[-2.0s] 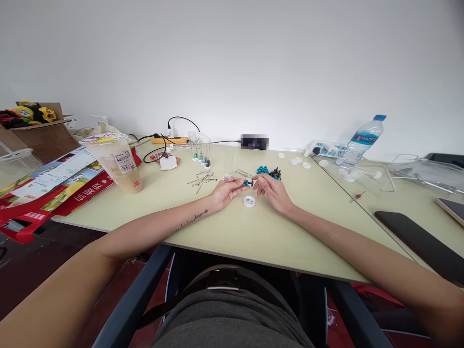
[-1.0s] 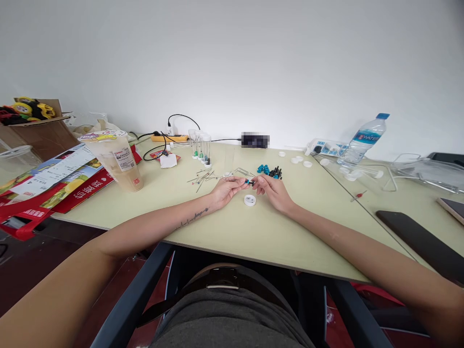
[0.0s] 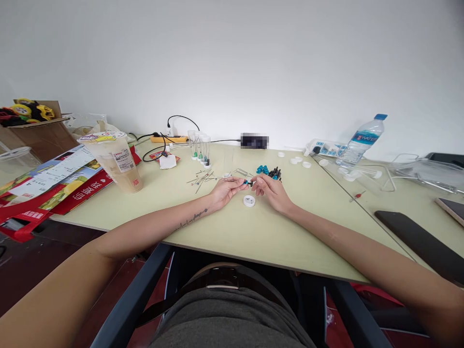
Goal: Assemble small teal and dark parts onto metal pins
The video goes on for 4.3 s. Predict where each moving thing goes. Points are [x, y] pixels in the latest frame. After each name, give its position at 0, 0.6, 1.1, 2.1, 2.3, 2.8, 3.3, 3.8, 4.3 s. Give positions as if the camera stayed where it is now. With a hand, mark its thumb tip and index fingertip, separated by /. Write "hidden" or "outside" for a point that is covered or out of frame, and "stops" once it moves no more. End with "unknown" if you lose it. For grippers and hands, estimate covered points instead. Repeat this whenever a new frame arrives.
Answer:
right hand: [260, 179]/[251, 182] [259, 180]/[250, 179] [259, 180]/[250, 184] [255, 184]/[256, 191] stops

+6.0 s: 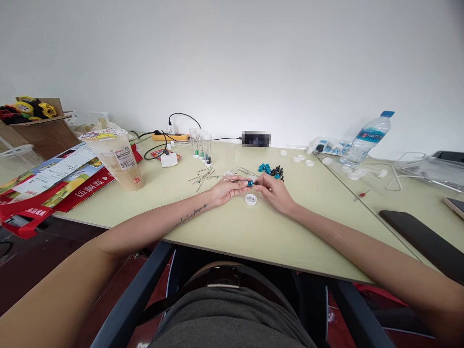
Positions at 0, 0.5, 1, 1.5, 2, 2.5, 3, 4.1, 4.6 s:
right hand: [255, 186]/[258, 188] [255, 186]/[258, 188] [256, 185]/[257, 190] [260, 180]/[255, 181] [263, 178]/[257, 186] [265, 178]/[256, 187] [267, 177]/[255, 183] [258, 181]/[258, 192] [255, 186]/[256, 186]

